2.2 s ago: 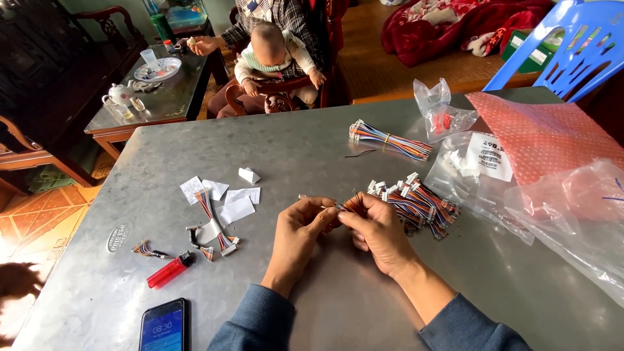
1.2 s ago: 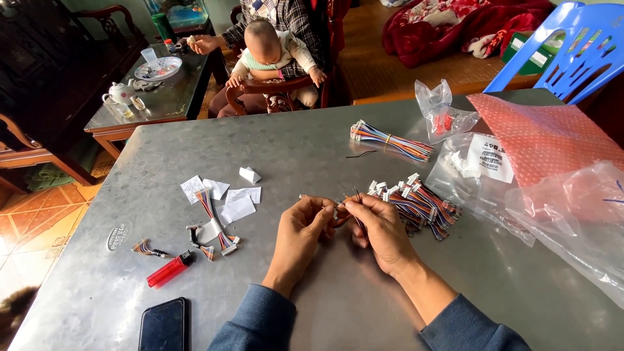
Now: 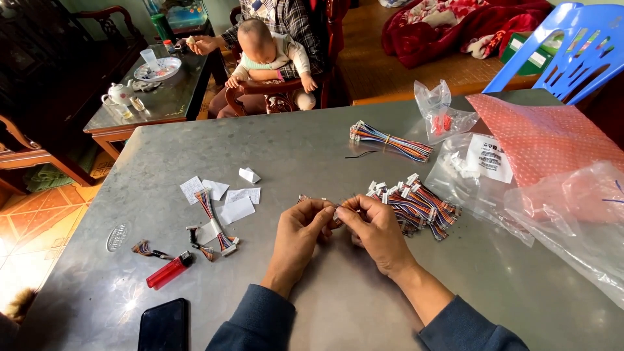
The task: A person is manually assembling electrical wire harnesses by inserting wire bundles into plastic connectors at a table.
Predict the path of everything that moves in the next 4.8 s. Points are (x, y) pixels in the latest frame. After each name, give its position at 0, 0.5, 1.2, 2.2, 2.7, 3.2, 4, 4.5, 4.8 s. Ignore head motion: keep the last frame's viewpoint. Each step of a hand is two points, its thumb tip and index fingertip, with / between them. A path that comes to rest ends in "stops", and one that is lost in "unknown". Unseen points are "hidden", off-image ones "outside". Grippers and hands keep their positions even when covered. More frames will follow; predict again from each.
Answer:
left hand: (332, 208)/(336, 209) (326, 209)/(332, 196) (322, 210)/(326, 199) (328, 210)/(332, 200) (326, 212)/(334, 202) (333, 208)/(336, 207) (330, 216)/(336, 199) (332, 216)/(338, 205) (333, 208)/(337, 208)

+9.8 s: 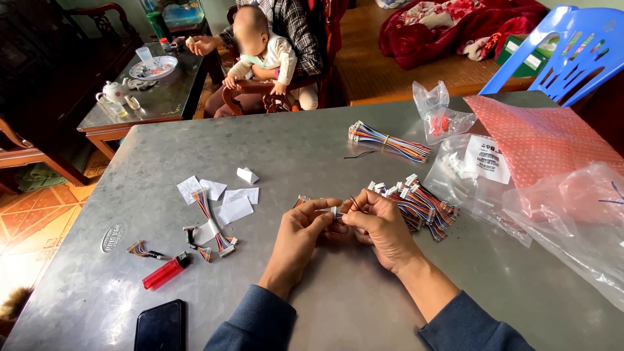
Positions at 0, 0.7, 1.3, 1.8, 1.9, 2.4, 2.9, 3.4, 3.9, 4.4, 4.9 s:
bundle of multicolored wires: (347, 208) (345, 209) (346, 208) (346, 208) (346, 208) (346, 209) (345, 210) (344, 210) (344, 210) (342, 212) (339, 217)

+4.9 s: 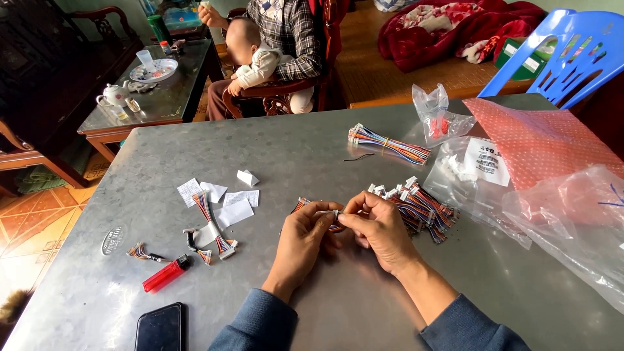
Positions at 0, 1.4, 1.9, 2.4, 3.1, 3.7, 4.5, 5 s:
bundle of multicolored wires: (339, 219) (352, 202) (343, 194) (356, 195) (351, 194) (352, 202) stops
small white plastic connector: hidden (328, 210) (323, 213) (317, 217) (323, 214) (329, 211) stops
left hand: (332, 216)/(341, 208) (321, 211)/(328, 206) (328, 209)/(332, 219) (341, 223)/(331, 213) (333, 213)/(336, 219) (321, 223)/(315, 222) (321, 209)/(326, 197) (324, 209)/(329, 199)
right hand: (339, 219)/(345, 217) (346, 203)/(351, 193) (339, 203)/(341, 211) (343, 204)/(347, 211) (336, 202)/(339, 199) (339, 208)/(341, 215) (334, 213)/(340, 216) (336, 216)/(341, 220)

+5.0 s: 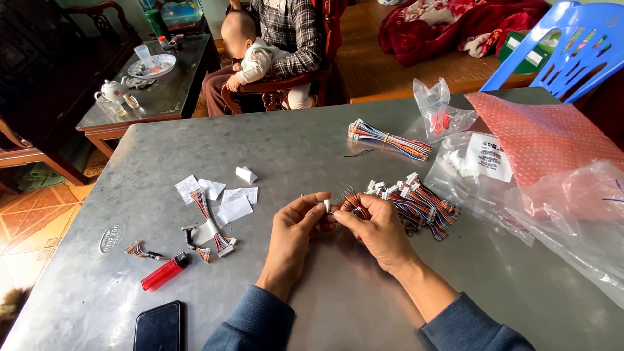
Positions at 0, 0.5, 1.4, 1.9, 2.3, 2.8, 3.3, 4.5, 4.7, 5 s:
left hand: (323, 207)/(328, 196) (322, 210)/(330, 201) (329, 215)/(335, 197) (329, 216)/(335, 198) (330, 217)/(336, 199) (329, 216)/(335, 200) (329, 206)/(333, 207) (334, 211)/(337, 204) (332, 208)/(336, 204) (331, 217)/(336, 201)

